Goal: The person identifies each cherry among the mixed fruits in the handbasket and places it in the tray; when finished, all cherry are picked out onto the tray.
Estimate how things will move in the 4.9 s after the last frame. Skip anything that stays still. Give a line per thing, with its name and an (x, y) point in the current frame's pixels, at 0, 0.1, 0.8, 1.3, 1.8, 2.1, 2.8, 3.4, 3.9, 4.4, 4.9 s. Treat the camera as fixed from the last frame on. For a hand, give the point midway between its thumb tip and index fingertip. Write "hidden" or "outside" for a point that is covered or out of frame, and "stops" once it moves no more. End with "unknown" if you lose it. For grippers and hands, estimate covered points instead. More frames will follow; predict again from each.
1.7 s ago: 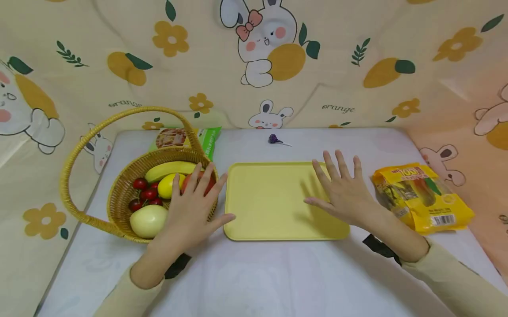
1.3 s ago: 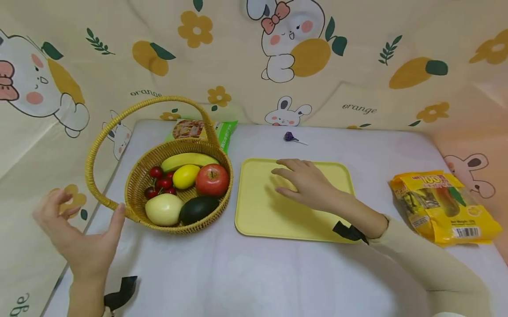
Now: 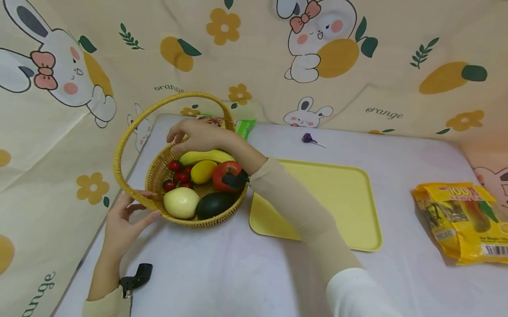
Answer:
red cherry: (184, 177) (184, 177) (178, 177) (175, 169) (261, 149) (276, 162) (271, 163) stops
right hand: (176, 149) (171, 151) (180, 176) (175, 167) (260, 152) (277, 164) (272, 167) (267, 159) (183, 166) (172, 167) (176, 167)

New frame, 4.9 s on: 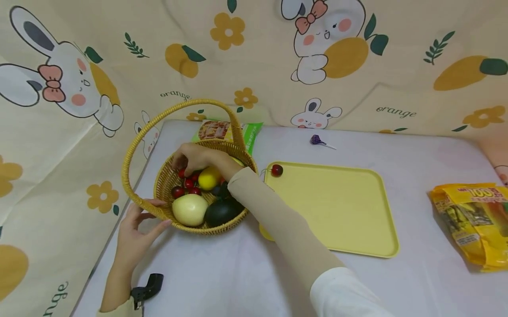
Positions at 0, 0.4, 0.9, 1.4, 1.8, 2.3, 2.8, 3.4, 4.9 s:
red cherry: (182, 173) (183, 172) (177, 164) (303, 167) (308, 171) stops
red cherry: (195, 177) (195, 177) (195, 177) (195, 177) (195, 177) (195, 177) (195, 177) hidden (317, 153)
right hand: (183, 173) (185, 173) (184, 168) (302, 170) (310, 174) (310, 170) (192, 169) (184, 183) (315, 157)

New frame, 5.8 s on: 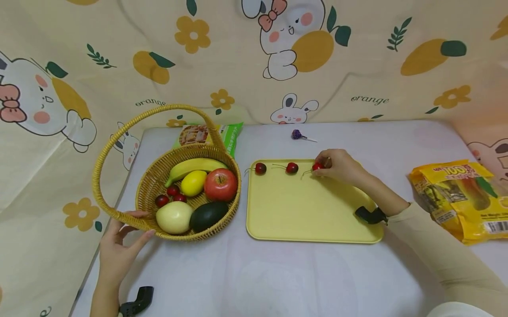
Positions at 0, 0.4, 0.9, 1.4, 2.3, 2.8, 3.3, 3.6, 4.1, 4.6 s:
red cherry: (172, 190) (172, 190) (172, 190) (172, 190) (172, 190) (169, 194) (170, 193) (166, 189) (238, 155) (345, 168)
right hand: (318, 170) (322, 166) (318, 167) (310, 159) (161, 191) (171, 192) (172, 193) (168, 191) (239, 158) (343, 170)

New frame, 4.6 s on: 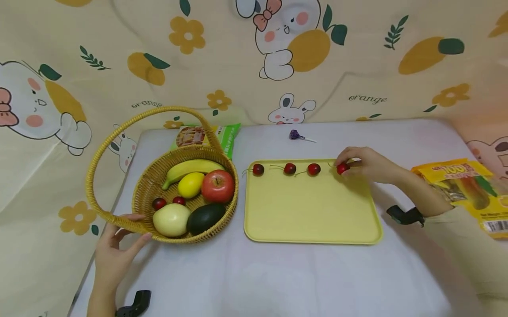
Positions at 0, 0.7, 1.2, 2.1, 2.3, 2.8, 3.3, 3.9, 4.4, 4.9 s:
red cherry: (159, 204) (159, 204) (159, 204) (159, 204) (159, 204) (159, 204) (156, 199) (155, 197) (177, 161) (266, 181)
right hand: (341, 170) (340, 172) (340, 172) (193, 169) (153, 189) (158, 200) (160, 202) (160, 199) (182, 166) (268, 182)

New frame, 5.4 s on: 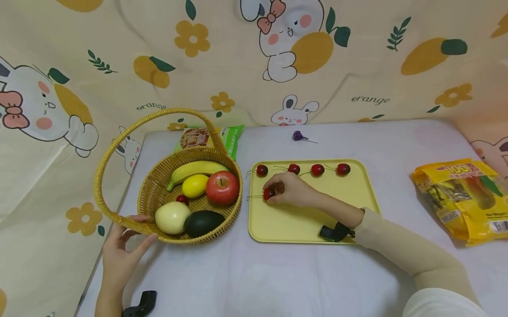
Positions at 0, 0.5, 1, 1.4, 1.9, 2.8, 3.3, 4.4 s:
red cherry: (182, 200) (182, 200) (182, 200) hidden hidden hidden (170, 191) (299, 191)
right hand: (271, 196) (268, 200) (259, 184) (179, 192) (176, 200) (190, 205) (177, 194) (300, 196)

